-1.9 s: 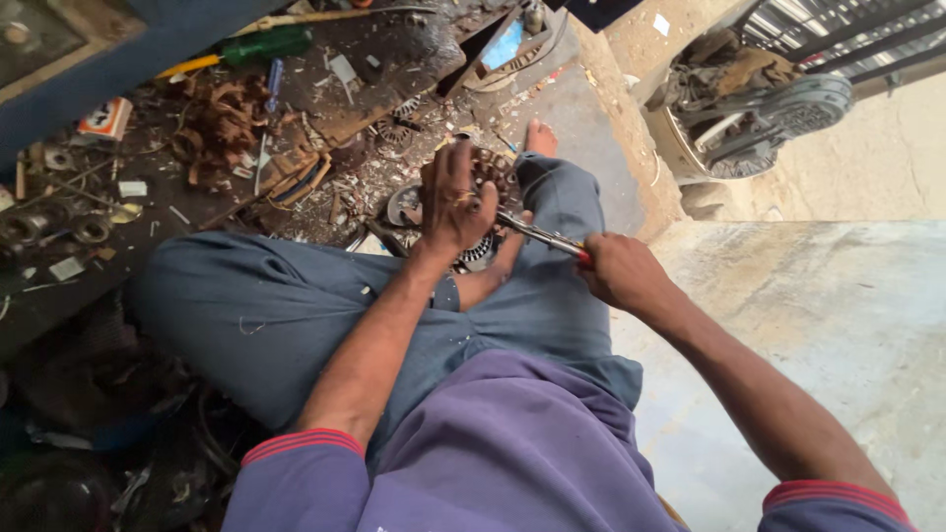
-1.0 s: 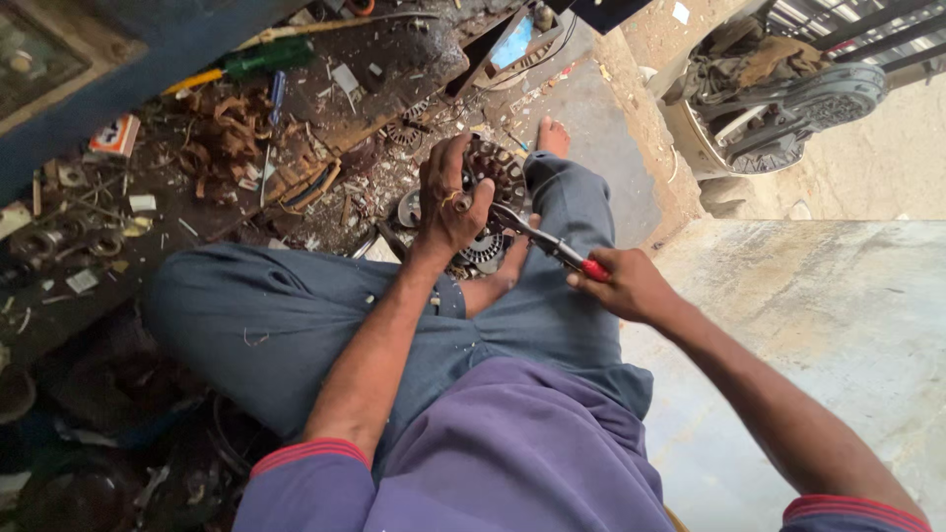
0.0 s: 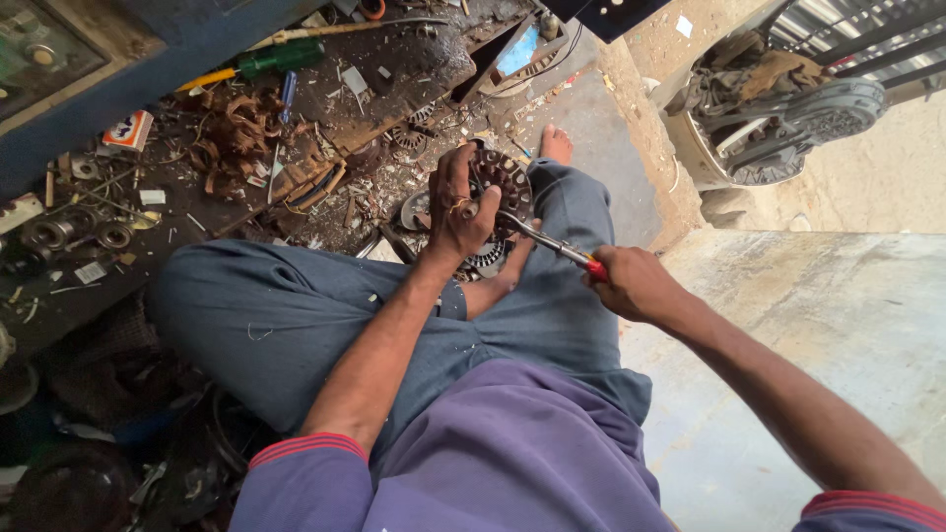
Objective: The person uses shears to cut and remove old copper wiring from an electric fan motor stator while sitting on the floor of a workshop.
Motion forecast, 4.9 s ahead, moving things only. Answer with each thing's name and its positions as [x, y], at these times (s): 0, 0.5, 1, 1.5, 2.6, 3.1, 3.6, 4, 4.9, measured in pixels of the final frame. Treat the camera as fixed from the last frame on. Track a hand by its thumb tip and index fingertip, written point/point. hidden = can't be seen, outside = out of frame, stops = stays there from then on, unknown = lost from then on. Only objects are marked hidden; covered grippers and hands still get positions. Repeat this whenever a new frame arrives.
copper-wound fan motor stator: [491, 189] [455, 176] [478, 182] [482, 184] [474, 186] [483, 183] [489, 189] [487, 193] [495, 192]
red and yellow handled shears: [569, 253] [588, 248] [612, 266] [567, 278] [598, 270] [577, 278] [566, 266] [595, 272] [576, 269]
left hand: [493, 188]/[472, 142] [432, 156]/[430, 145] [481, 174]/[452, 146] [489, 172]/[461, 138] [453, 173]/[455, 152] [485, 175]/[466, 137] [492, 180]/[475, 144] [486, 179]/[473, 147] [499, 195]/[493, 156]
right hand: [586, 283]/[595, 275] [590, 272]/[599, 261] [613, 314]/[613, 311] [584, 328]/[580, 317] [596, 300]/[627, 305] [592, 326]/[591, 315] [581, 312]/[586, 296] [608, 324]/[605, 311] [575, 309]/[587, 302]

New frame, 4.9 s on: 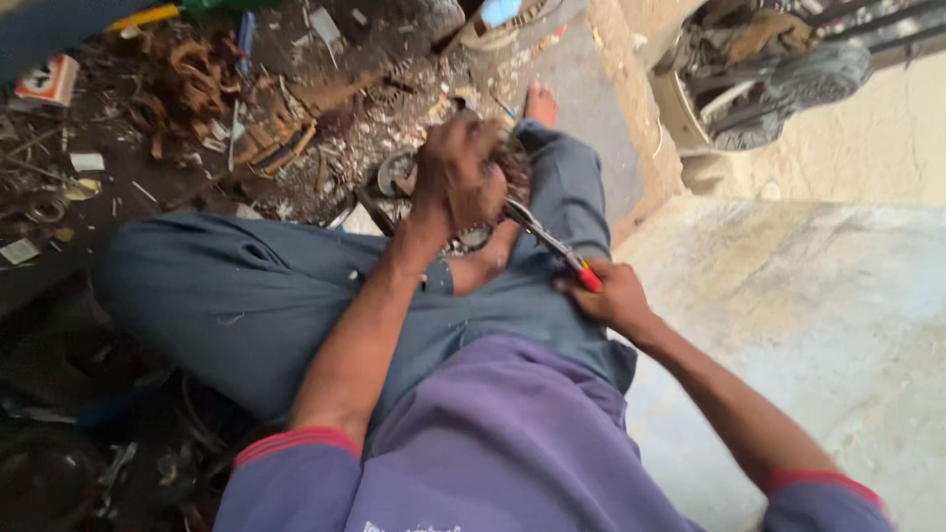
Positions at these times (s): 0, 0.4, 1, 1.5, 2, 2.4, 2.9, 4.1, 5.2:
copper-wound fan motor stator: [491, 167] [468, 159] [476, 165] [485, 173] [484, 163] [494, 182] [470, 181] [478, 169] [510, 174]
red and yellow handled shears: [565, 251] [589, 243] [572, 260] [566, 262] [553, 251] [555, 264] [588, 258] [563, 265] [569, 261]
left hand: [494, 171]/[489, 128] [444, 142]/[453, 115] [479, 148]/[465, 112] [493, 160]/[484, 121] [494, 168]/[483, 121] [503, 173]/[496, 127] [474, 140]/[468, 142] [485, 150]/[471, 119] [515, 184]/[505, 129]
right hand: [562, 292]/[574, 284] [581, 273]/[610, 268] [587, 309]/[580, 300] [585, 299]/[577, 288] [556, 295]/[571, 290] [553, 291]/[573, 291] [577, 280]/[592, 283] [579, 313]/[570, 306] [563, 286]/[581, 286]

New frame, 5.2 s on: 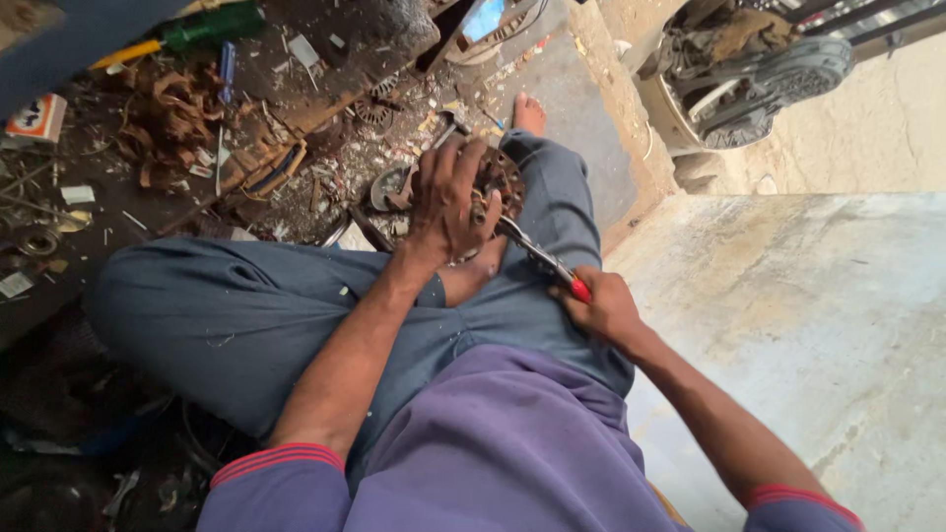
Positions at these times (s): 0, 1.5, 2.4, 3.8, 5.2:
copper-wound fan motor stator: [485, 186] [448, 166] [461, 191] [448, 177] [450, 183]
red and yellow handled shears: [556, 266] [575, 244] [549, 279] [567, 272] [565, 274]
left hand: [491, 196]/[475, 143] [421, 153]/[427, 118] [465, 179]/[451, 141] [452, 168]/[430, 123] [447, 169]/[430, 136]
right hand: [552, 291]/[570, 289] [581, 277]/[602, 265] [566, 321]/[559, 320] [571, 312]/[589, 311] [588, 323]/[573, 305]

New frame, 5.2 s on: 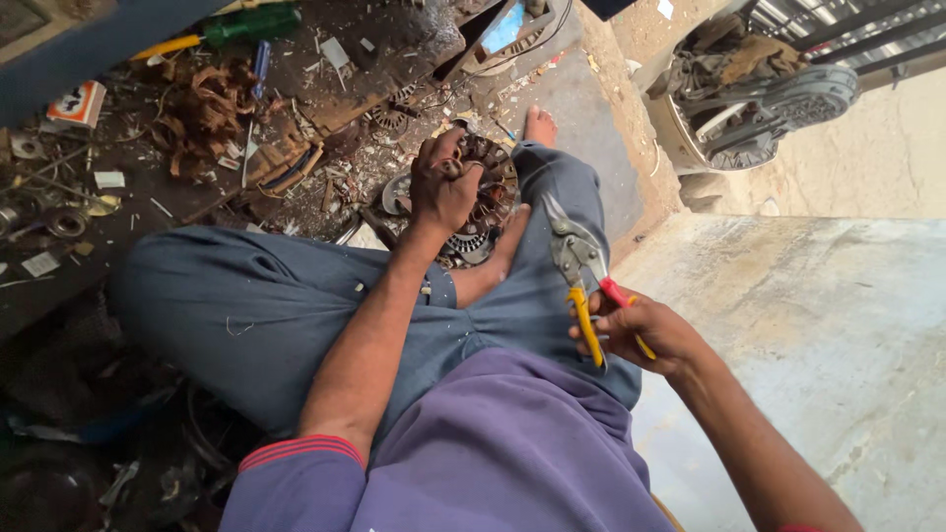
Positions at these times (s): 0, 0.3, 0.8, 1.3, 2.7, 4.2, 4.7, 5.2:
copper-wound fan motor stator: [476, 177] [480, 183] [486, 182] [474, 173] [481, 199] [471, 175] [481, 184] [466, 184]
red and yellow handled shears: [584, 273] [583, 276] [571, 275] [583, 280] [549, 278] [603, 265] [550, 269] [530, 270]
left hand: [475, 163]/[459, 130] [484, 170]/[468, 130] [488, 173]/[475, 133] [476, 163]/[464, 123] [492, 196]/[482, 143] [467, 165]/[455, 130] [482, 178]/[470, 135] [468, 170]/[453, 137]
right hand: [604, 323]/[590, 305] [609, 340]/[587, 308] [601, 334]/[586, 305] [611, 339]/[600, 306] [560, 314]/[567, 303] [597, 310]/[606, 316] [558, 315]/[572, 305] [535, 311]/[549, 302]

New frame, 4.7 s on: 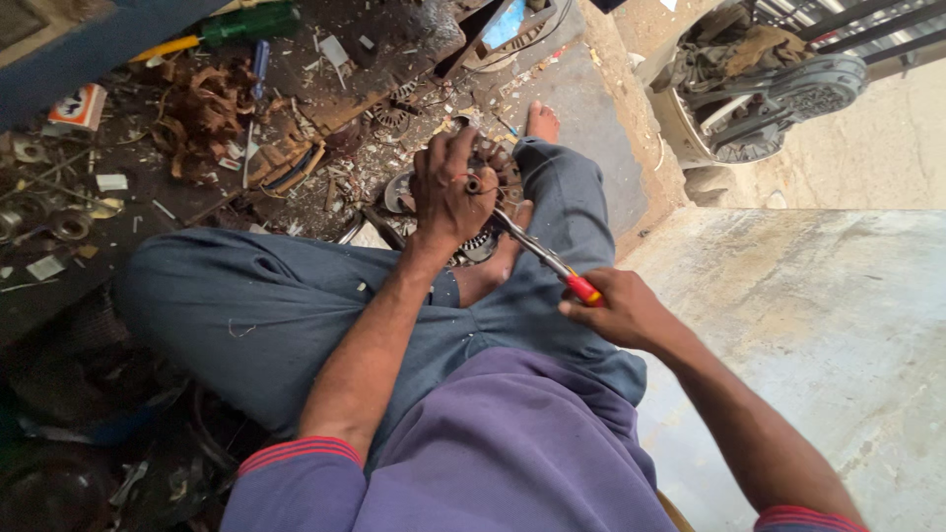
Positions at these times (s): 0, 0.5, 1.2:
red and yellow handled shears: [554, 263] [534, 264] [568, 258]
left hand: [483, 172]/[470, 129] [469, 165]/[453, 131] [465, 150]/[464, 136]
right hand: [562, 309]/[577, 299] [539, 306]/[554, 296] [570, 295]/[577, 280]

